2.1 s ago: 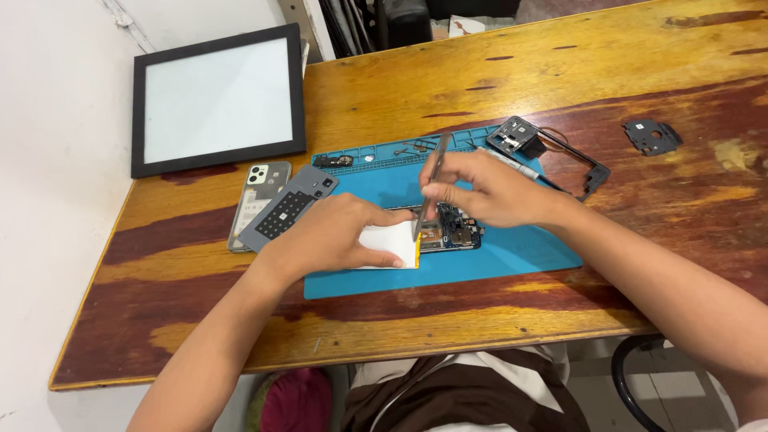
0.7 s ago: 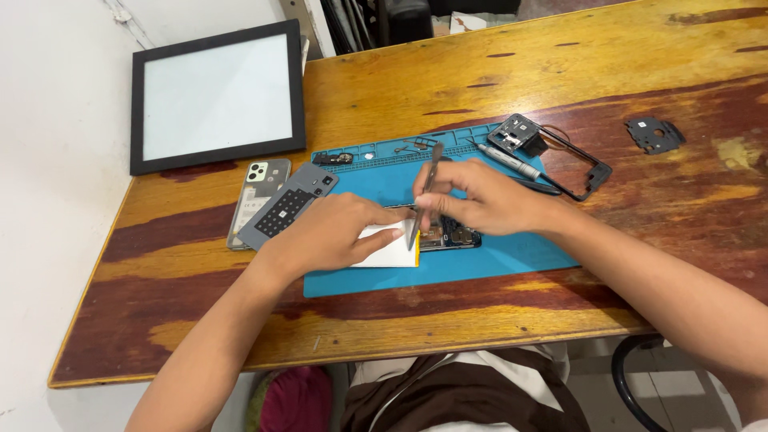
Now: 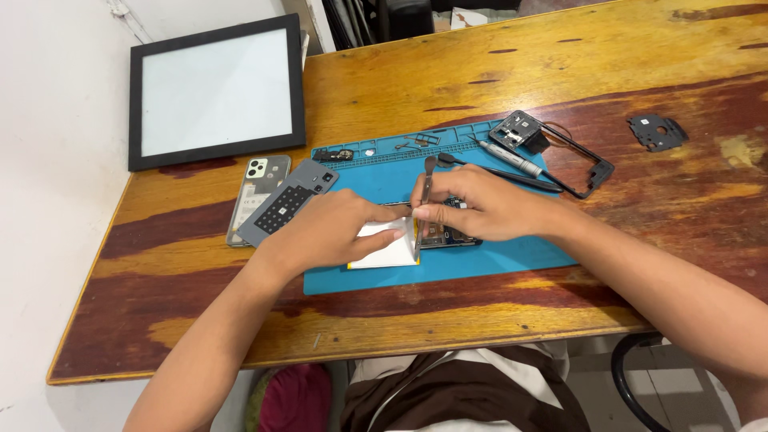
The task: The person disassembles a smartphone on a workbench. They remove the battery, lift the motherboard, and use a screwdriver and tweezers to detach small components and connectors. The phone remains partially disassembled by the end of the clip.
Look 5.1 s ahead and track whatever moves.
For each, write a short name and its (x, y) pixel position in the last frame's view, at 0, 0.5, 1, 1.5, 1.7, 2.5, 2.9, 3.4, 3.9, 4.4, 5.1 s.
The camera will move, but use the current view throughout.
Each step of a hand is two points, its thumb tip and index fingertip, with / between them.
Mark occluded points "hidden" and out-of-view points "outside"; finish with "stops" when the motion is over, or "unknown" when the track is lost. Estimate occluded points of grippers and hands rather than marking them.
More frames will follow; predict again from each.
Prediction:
white phone battery with yellow edges: (384, 244) (384, 244) (384, 244) (386, 246) (384, 245) (385, 256) (392, 210) (368, 188) stops
metal pry tool: (424, 206) (421, 210) (415, 215) (422, 215) (422, 216) (423, 217) (469, 129) (433, 169) (428, 176) stops
left hand: (401, 234)/(408, 219) (397, 238)/(407, 220) (397, 237)/(403, 223) (401, 237)/(412, 219) (400, 236)/(409, 218) (394, 245)/(388, 241) (385, 191)/(391, 212) (370, 156)/(363, 194) stops
right hand: (417, 216)/(417, 219) (414, 222)/(413, 224) (408, 225)/(410, 225) (413, 226)/(416, 228) (413, 229)/(418, 229) (416, 227)/(417, 229) (461, 130)/(451, 151) (425, 170)/(427, 188) (419, 176)/(426, 193) (420, 174)/(431, 196) (415, 178)/(429, 200)

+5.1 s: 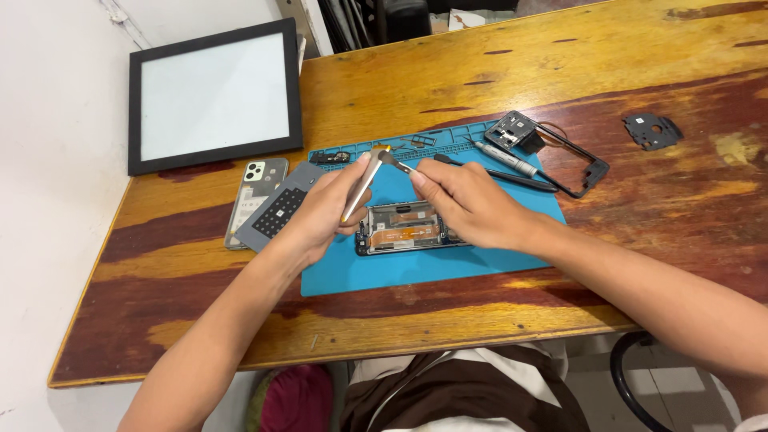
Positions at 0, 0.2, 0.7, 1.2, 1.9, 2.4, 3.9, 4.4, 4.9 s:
white phone battery with yellow edges: (364, 186) (363, 184) (366, 186) (364, 186) (365, 186) (356, 177) (368, 220) stops
metal pry tool: (426, 180) (421, 190) (421, 188) (418, 192) (418, 199) (425, 194) (413, 200) stops
left hand: (363, 155)/(362, 192) (362, 153)/(364, 191) (365, 153)/(371, 191) (364, 158)/(375, 193) (367, 158)/(375, 192) (364, 166)/(378, 157) (363, 158)/(381, 208) (362, 159)/(390, 210) (361, 157)/(383, 209)
right hand: (413, 178)/(427, 200) (410, 187)/(424, 205) (409, 188)/(424, 204) (405, 192)/(418, 206) (402, 199)/(418, 216) (409, 191)/(420, 208) (406, 208)/(408, 204) (406, 212)/(403, 210) (402, 205)/(404, 207)

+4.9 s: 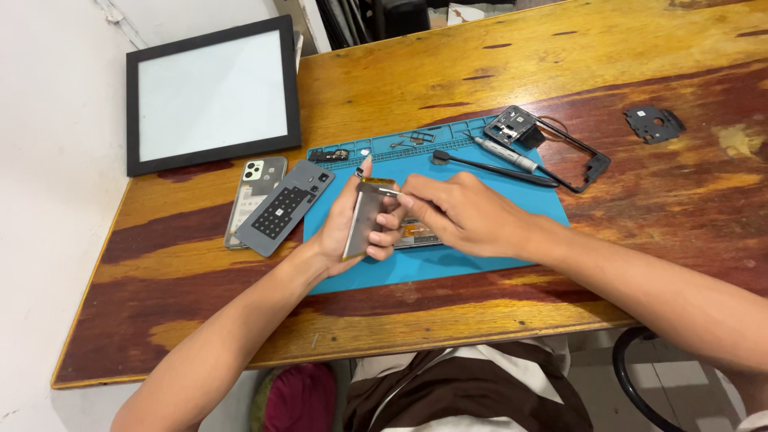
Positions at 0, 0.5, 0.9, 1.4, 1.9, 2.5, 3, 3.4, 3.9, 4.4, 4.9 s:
white phone battery with yellow edges: (366, 218) (366, 218) (359, 199) (355, 198) (356, 197) (351, 178) (345, 192) (345, 189) (334, 196) (334, 196) hidden
metal pry tool: (413, 199) (407, 220) (420, 190) (420, 203) (420, 202) (467, 178) (468, 192) (461, 181) (461, 181) hidden hidden
phone chassis with motherboard: (415, 227) (415, 227) (415, 227) (415, 227) (415, 227) (415, 227) (415, 227) (414, 237) (417, 235) (415, 216) (411, 197)
left hand: (360, 156)/(383, 208) (358, 159)/(384, 206) (365, 151)/(361, 183) (361, 151)/(366, 174) (362, 152)/(368, 177) (390, 173)/(355, 153) (388, 206)/(364, 172) (387, 197)/(359, 163) (385, 185)/(367, 157) (415, 250)/(407, 177) (405, 234)/(400, 180)
right hand: (402, 204)/(404, 206) (400, 226)/(393, 225) (411, 195)/(422, 196) (413, 209)/(420, 209) (409, 211)/(419, 210) (455, 183)/(461, 175) (467, 192)/(464, 181) (455, 269)/(443, 200) (456, 252)/(449, 194) (454, 238)/(437, 172) (440, 215)/(435, 140)

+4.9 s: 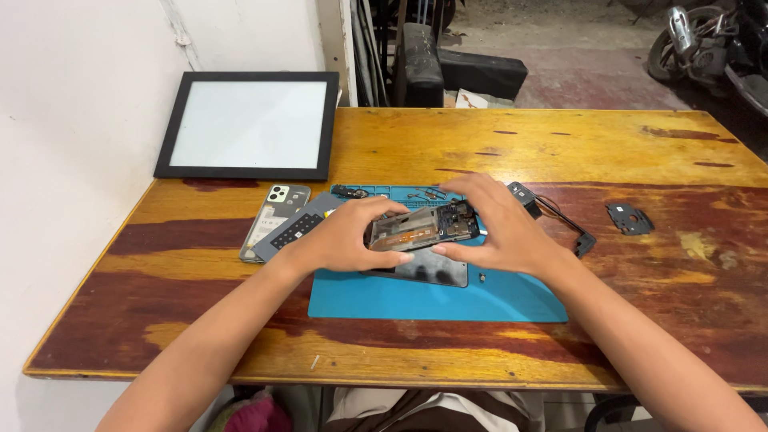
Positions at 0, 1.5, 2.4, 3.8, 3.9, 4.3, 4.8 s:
metal pry tool: hidden hidden (458, 240) (452, 220) (455, 217) (466, 192) (450, 212)
phone chassis with motherboard: (424, 227) (413, 240) (387, 184) (373, 203) (381, 204) (388, 208) (393, 214)
left hand: (406, 262)/(406, 216) (391, 268)/(391, 223) (369, 206)/(394, 167) (361, 168)/(398, 188) (381, 178)/(400, 186) (410, 229)/(409, 178) (421, 247)/(430, 194)
right hand: (438, 251)/(444, 186) (445, 279)/(440, 208) (442, 254)/(442, 224) (450, 222)/(449, 216) (451, 218)/(452, 211) (461, 188)/(450, 204) (437, 219)/(442, 233)

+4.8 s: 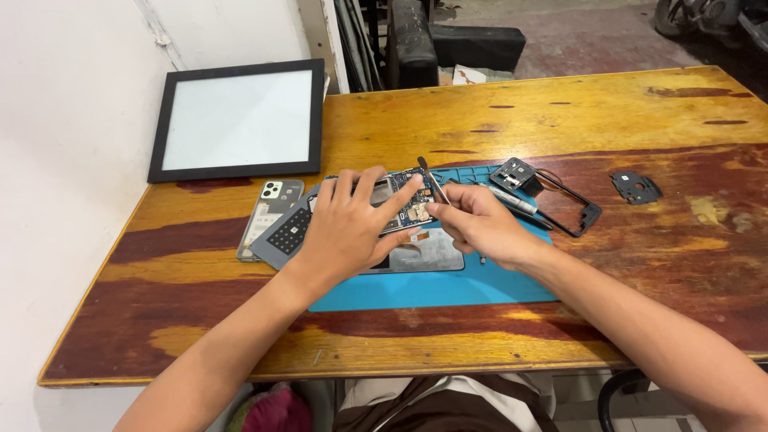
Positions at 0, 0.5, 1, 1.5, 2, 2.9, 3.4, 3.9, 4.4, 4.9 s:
metal pry tool: (444, 197) (445, 196) (447, 188) (443, 201) (459, 175) (442, 212) (437, 215) stops
phone chassis with motherboard: (379, 204) (382, 204) (389, 213) (389, 211) (391, 210) (391, 224) (391, 225) (393, 233) stops
left hand: (415, 236)/(420, 180) (417, 239)/(411, 173) (417, 245)/(416, 175) (420, 245)/(420, 183) (422, 233)/(420, 177) (367, 174)/(424, 201) (370, 177)/(420, 203) (377, 186)/(424, 209) (378, 186)/(426, 214) (379, 188)/(427, 215)
right hand: (430, 205)/(436, 220) (432, 202)/(437, 220) (439, 194)/(442, 213) (426, 210)/(434, 217) (451, 179)/(445, 199) (430, 217)/(418, 183) (421, 229)/(411, 191) (422, 224)/(413, 180) stops

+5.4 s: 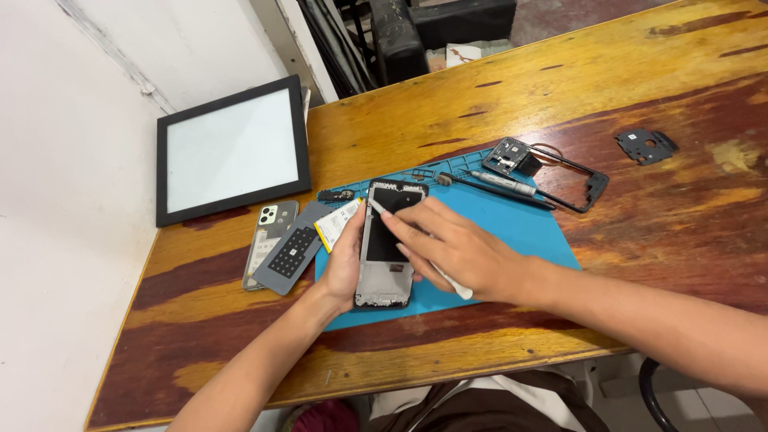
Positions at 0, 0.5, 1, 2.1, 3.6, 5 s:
metal pry tool: (420, 248) (414, 271) (405, 324) (425, 287) (413, 299) (439, 293)
phone chassis with motherboard: (391, 245) (389, 243) (358, 226) (390, 239) stops
left hand: (359, 204)/(411, 221) (356, 207)/(397, 207) (317, 195)/(374, 185) (359, 200)/(415, 209) (356, 201)/(409, 209) (371, 203)/(415, 226)
right hand: (408, 257)/(381, 216) (403, 279)/(375, 240) (399, 335)/(361, 303) (413, 302)/(384, 296) (393, 313)/(367, 302) (425, 313)/(396, 308)

